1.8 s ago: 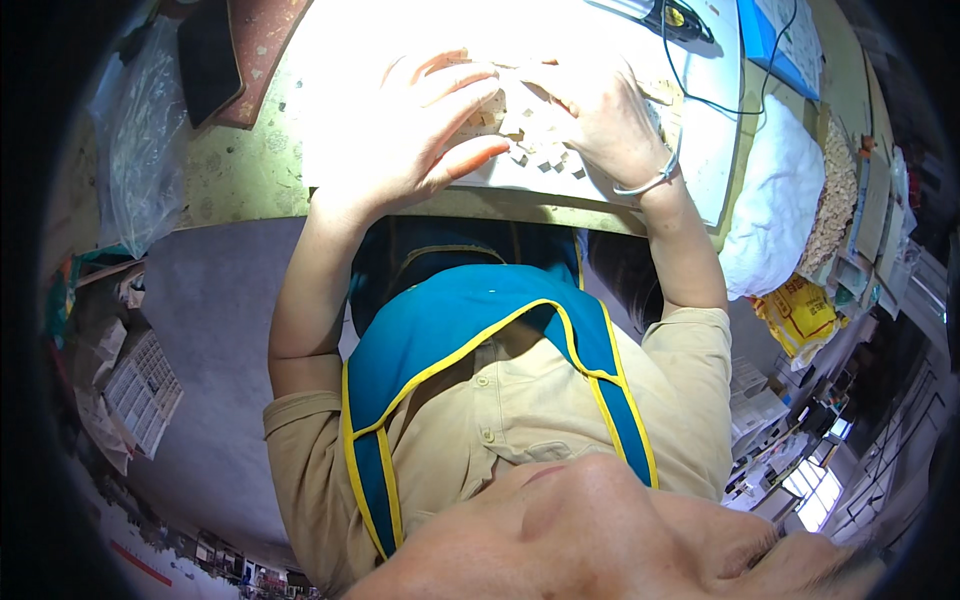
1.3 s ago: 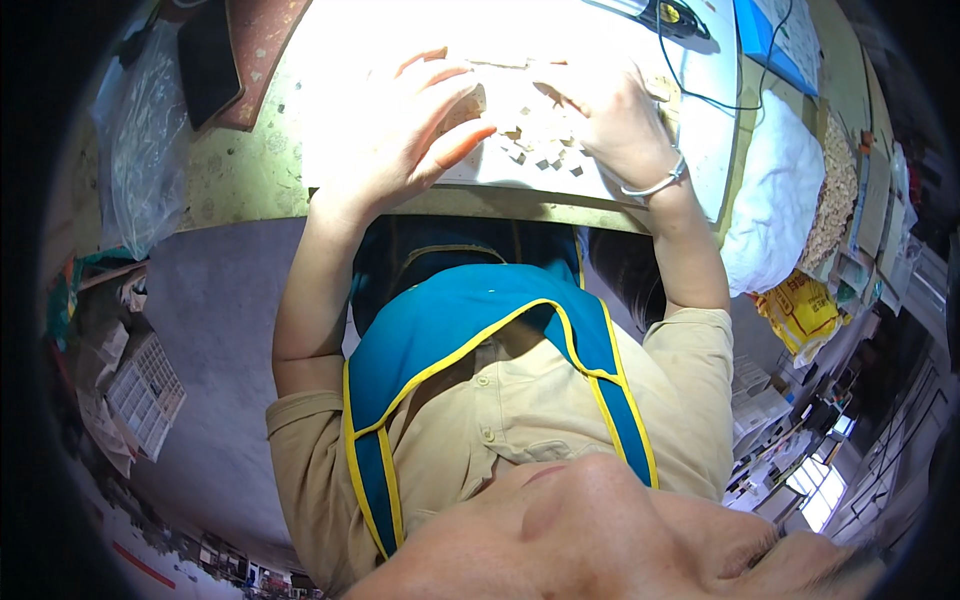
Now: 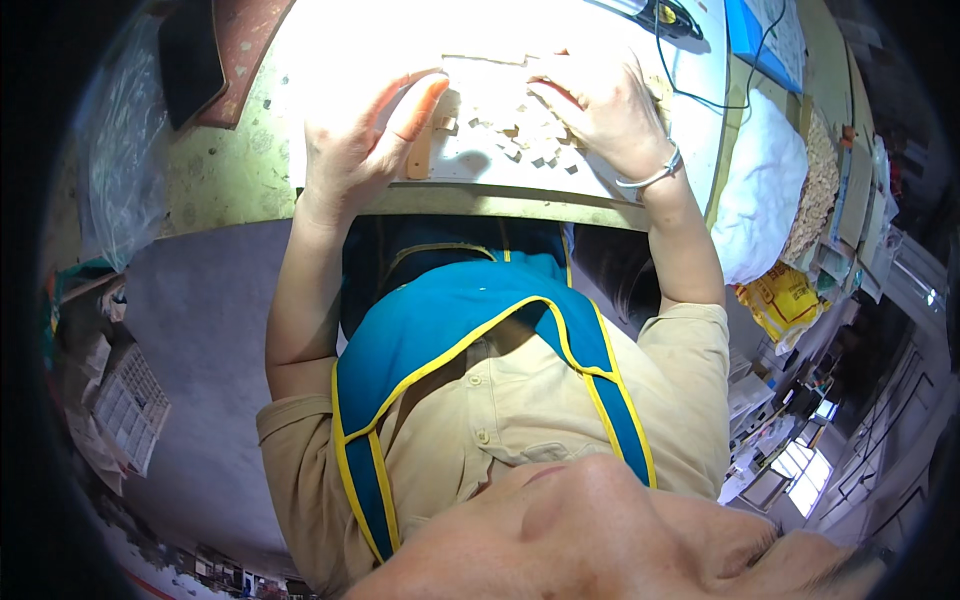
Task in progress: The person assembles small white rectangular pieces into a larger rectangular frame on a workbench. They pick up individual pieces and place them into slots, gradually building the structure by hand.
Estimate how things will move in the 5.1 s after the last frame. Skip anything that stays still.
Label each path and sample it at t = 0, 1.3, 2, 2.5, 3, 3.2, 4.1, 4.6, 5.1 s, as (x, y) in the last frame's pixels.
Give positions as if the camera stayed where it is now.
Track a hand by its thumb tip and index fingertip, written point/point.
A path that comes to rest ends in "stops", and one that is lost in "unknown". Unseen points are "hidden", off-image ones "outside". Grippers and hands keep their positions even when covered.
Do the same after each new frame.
small white rectangular piece: (531, 81) (537, 67) (532, 62) (531, 60) (531, 60) (531, 60) (531, 60) (531, 60) hidden
small white rectangular piece: hidden hidden hidden (555, 105) (559, 93) (562, 90) (553, 80) (544, 71) (539, 68)
right hand: (532, 93)/(534, 71) (536, 76)/(545, 67) (540, 68)/(548, 56) (561, 107)/(568, 95) (572, 95)/(575, 84) (573, 95)/(575, 83) (567, 85)/(567, 71) (553, 76)/(560, 65) (548, 73)/(558, 62)

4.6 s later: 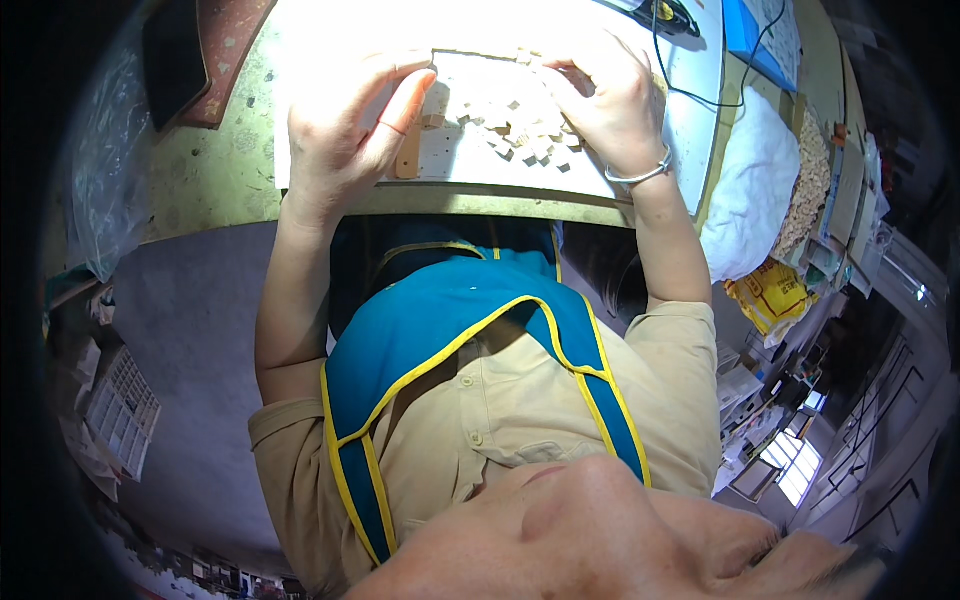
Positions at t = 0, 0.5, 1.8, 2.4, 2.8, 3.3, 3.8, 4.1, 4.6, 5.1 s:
left hand: (414, 97)/(424, 60) (413, 98)/(423, 61) (443, 104)/(450, 73) (438, 104)/(440, 72) stops
right hand: (546, 71)/(554, 61) (542, 69)/(552, 57) (553, 75)/(548, 60) (563, 76)/(570, 69) (564, 76)/(568, 65) (559, 83)/(560, 76) (553, 90)/(557, 78) (555, 88)/(559, 73) (553, 92)/(558, 77) (544, 79)/(555, 63)

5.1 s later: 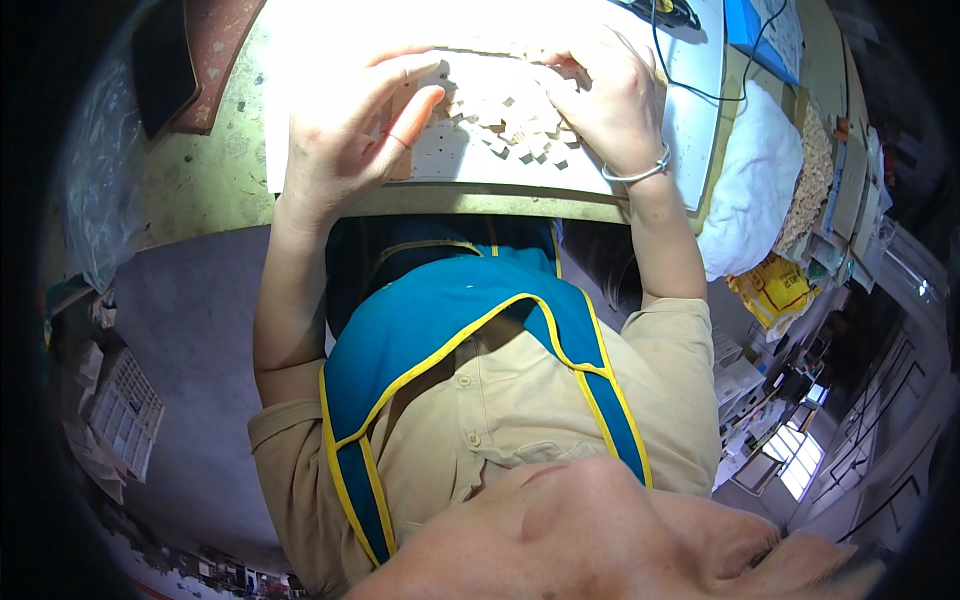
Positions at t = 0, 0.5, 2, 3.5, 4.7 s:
left hand: (428, 102)/(426, 70) (432, 102)/(434, 74) (371, 81)/(376, 46) (394, 88)/(397, 66) (390, 88)/(392, 62)
right hand: (540, 73)/(551, 57) (538, 68)/(546, 53) (507, 110)/(501, 79) (484, 85)/(475, 56) (496, 88)/(493, 73)

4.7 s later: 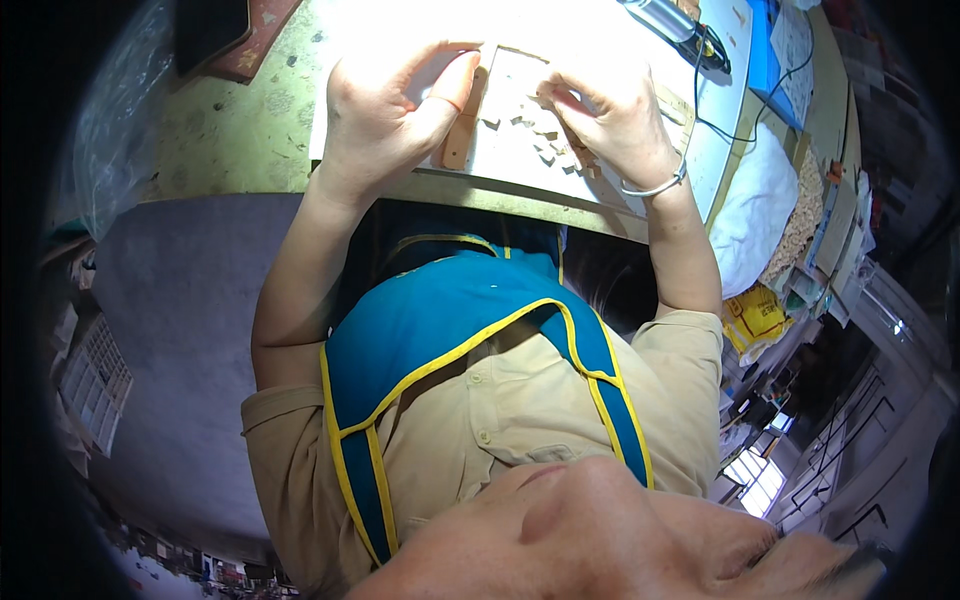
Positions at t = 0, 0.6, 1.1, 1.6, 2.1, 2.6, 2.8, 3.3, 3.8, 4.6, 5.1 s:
small white rectangular piece: (540, 90) (512, 63) (501, 51) (503, 53) (503, 53) (503, 53) (503, 53) (503, 53) (503, 53) hidden hidden
left hand: (459, 76)/(466, 51) (470, 66)/(483, 43) (461, 74)/(470, 49) (462, 76)/(469, 54) (466, 69)/(481, 43) (474, 60)/(488, 35) (460, 74)/(468, 51) (458, 75)/(466, 55) (459, 70)/(474, 43) stops
right hand: (546, 98)/(547, 83) (518, 82)/(521, 63) (506, 67)/(507, 52) (528, 113)/(528, 95) (528, 117)/(520, 101) (526, 122)/(520, 105) (524, 129)/(518, 112) (517, 107)/(520, 84) (518, 104)/(519, 78) (520, 88)/(523, 69) (500, 127)/(509, 108)

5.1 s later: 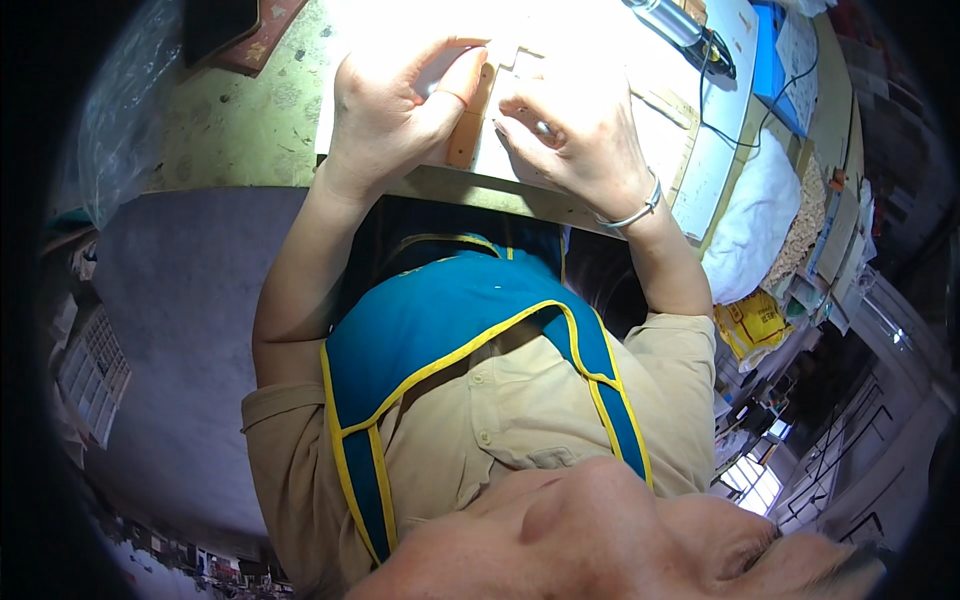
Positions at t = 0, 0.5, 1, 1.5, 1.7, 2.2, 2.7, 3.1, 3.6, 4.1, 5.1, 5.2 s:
small white rectangular piece: (498, 115) (503, 77) (505, 73) (505, 73) (505, 73) (505, 73) hidden hidden hidden hidden hidden hidden
small white rectangular piece: (516, 142) (516, 142) (516, 142) (517, 139) (509, 119) (507, 108) (500, 85) hidden hidden hidden hidden hidden
left hand: (469, 68)/(480, 43) (466, 79)/(475, 55) (469, 77)/(480, 58) (465, 73)/(473, 55) (467, 69)/(473, 50) (466, 72)/(472, 50) (475, 72)/(482, 26) (492, 105)/(495, 48) (478, 89)/(505, 29) (429, 53)/(482, 16) (457, 47)/(451, 14) (462, 48)/(452, 15)
right hand: (505, 127)/(515, 108) (505, 96)/(511, 80) (525, 101)/(521, 79) (526, 144)/(520, 123) (512, 127)/(516, 105) (515, 120)/(519, 103) (504, 101)/(504, 83) (537, 107)/(537, 81) (549, 120)/(558, 93) (523, 124)/(523, 106) (513, 132)/(521, 118) (513, 127)/(516, 115)

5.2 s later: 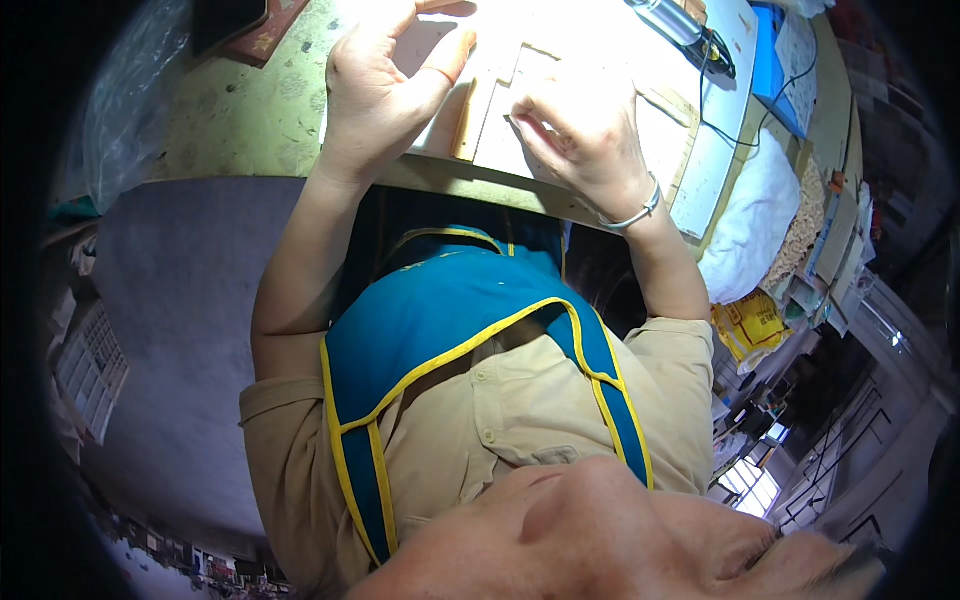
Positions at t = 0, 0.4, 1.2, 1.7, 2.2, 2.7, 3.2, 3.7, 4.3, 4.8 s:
small white rectangular piece: (510, 115) (501, 90) (500, 89) (502, 91) (501, 95) (501, 109) (505, 108) (501, 97) stops
right hand: (516, 122)/(519, 110) (502, 104)/(510, 86) (541, 127)/(544, 109) (518, 119)/(508, 96) (515, 120)/(503, 103) (527, 141)/(517, 131) (510, 123)/(502, 102) (501, 109)/(502, 89) (508, 111)/(521, 86) (555, 124)/(562, 103)

